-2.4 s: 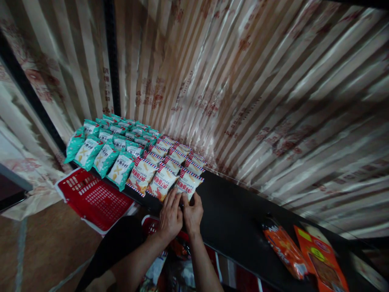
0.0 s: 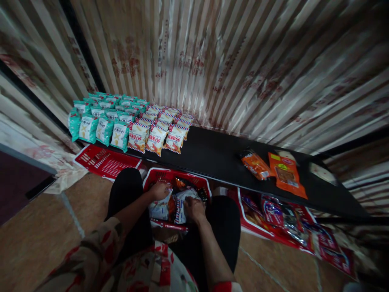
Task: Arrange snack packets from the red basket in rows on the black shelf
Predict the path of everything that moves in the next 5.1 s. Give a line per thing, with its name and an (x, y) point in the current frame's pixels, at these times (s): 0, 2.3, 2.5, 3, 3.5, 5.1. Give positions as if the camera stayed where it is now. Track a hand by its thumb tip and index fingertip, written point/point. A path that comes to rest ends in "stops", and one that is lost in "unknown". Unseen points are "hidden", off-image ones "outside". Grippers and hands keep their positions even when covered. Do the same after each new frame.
white snack packet with striped edges: (160, 206) (175, 199) (174, 198) (174, 196) (175, 196) (179, 194)
left hand: (168, 192)/(169, 193) (175, 185)/(173, 186) (173, 182)/(172, 184) (171, 179)/(170, 182) unknown
right hand: (186, 203)/(185, 200) (182, 192)/(179, 189) (181, 193)/(175, 193) (181, 195)/(175, 192) (181, 197)/(176, 193) (183, 197)/(180, 194)

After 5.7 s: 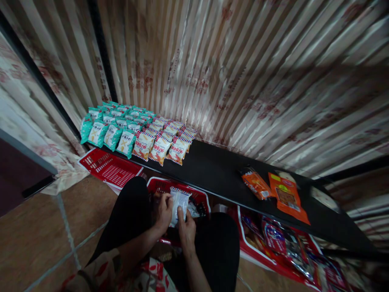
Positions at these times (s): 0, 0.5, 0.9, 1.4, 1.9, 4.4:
white snack packet with striped edges: (178, 206) (176, 206) (176, 206) (176, 201) (173, 199) (174, 191)
left hand: (170, 199)/(171, 198) (168, 199)/(171, 198) (167, 200)/(171, 198) (171, 199)/(171, 195) (173, 197)/(172, 194) (173, 177)/(174, 181)
right hand: (181, 208)/(179, 207) (179, 208)/(177, 208) (179, 208)/(177, 207) (174, 208)/(178, 202) (171, 209)/(178, 199) (177, 196)/(174, 191)

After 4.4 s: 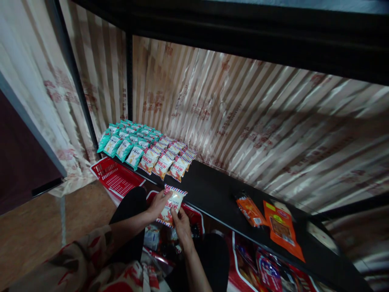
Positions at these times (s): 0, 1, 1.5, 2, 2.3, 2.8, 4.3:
white snack packet with striped edges: (171, 204) (177, 190) (177, 183) (178, 180) (181, 177) (179, 174) (178, 171)
left hand: (172, 191)/(172, 196) (174, 188)/(172, 190) (168, 191)/(168, 185) (166, 188)/(168, 181) (167, 195)/(170, 183) (168, 195)/(174, 182) (169, 193)/(173, 181)
right hand: (173, 208)/(171, 205) (176, 198)/(174, 195) (176, 191)/(176, 189) unknown

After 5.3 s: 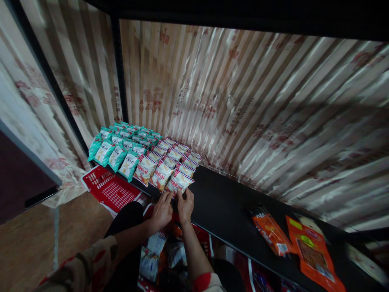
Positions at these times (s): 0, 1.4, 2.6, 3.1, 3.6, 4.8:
white snack packet with striped edges: hidden (155, 248) (165, 244) (170, 246) (173, 248) (170, 251)
right hand: (180, 189)/(183, 187) (161, 251)/(159, 256) (176, 242)/(168, 239) (174, 243)/(171, 234) (177, 241)/(173, 236) (177, 242)/(171, 240)

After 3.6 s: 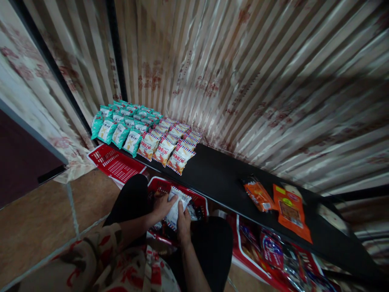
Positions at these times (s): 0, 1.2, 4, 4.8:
left hand: (175, 196)/(172, 200) (168, 194)/(172, 201) (173, 206)/(173, 202) (176, 204)/(174, 201)

